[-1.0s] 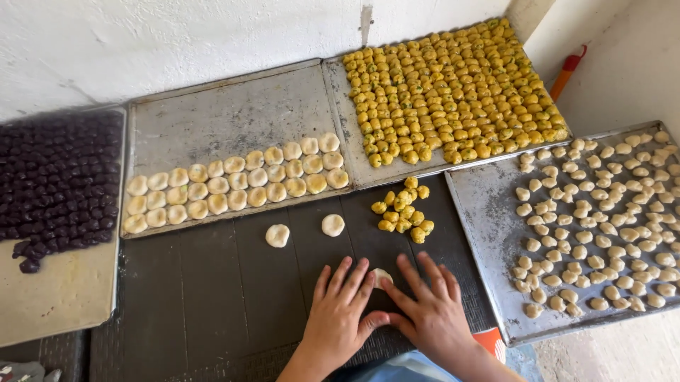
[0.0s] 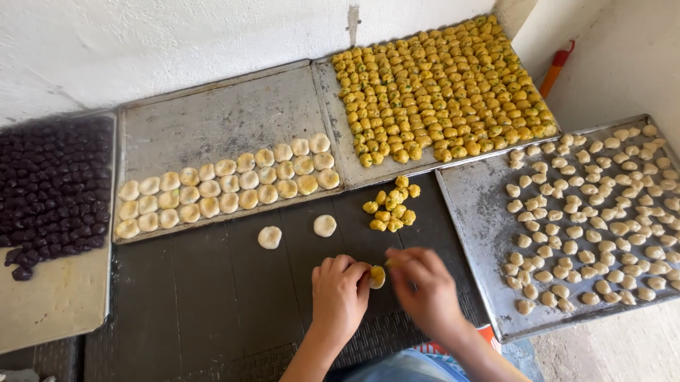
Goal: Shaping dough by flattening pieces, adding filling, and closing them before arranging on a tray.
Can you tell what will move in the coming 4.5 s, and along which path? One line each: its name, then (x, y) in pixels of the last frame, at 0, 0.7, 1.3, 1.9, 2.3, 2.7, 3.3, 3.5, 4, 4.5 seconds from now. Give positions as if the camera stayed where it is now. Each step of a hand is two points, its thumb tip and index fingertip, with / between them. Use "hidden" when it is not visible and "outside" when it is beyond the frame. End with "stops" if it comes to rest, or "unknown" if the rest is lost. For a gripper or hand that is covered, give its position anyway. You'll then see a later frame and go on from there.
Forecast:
pale dough piece: (376, 278) (374, 280) (373, 295) (364, 285) (353, 289) (356, 290) (358, 296) (359, 296) (277, 230) (277, 230)
pale dough piece: hidden hidden hidden hidden hidden hidden hidden hidden (519, 270) (376, 280)
left hand: (369, 274)/(369, 272) (369, 273)/(368, 274) (367, 294)/(371, 287) (370, 297)/(361, 275) (352, 297)/(355, 291) (355, 297)/(340, 292) (352, 294)/(347, 278) (355, 302)/(347, 300) (330, 281)/(328, 270) (384, 319)/(371, 277)
right hand: (400, 265)/(393, 250) (381, 282)/(376, 275) (376, 296)/(378, 289) (368, 278)/(363, 284) (365, 286)/(351, 272) (352, 288)/(349, 267) (361, 278)/(354, 267) (454, 260)/(445, 247) (493, 259)/(491, 243) (377, 314)/(373, 280)

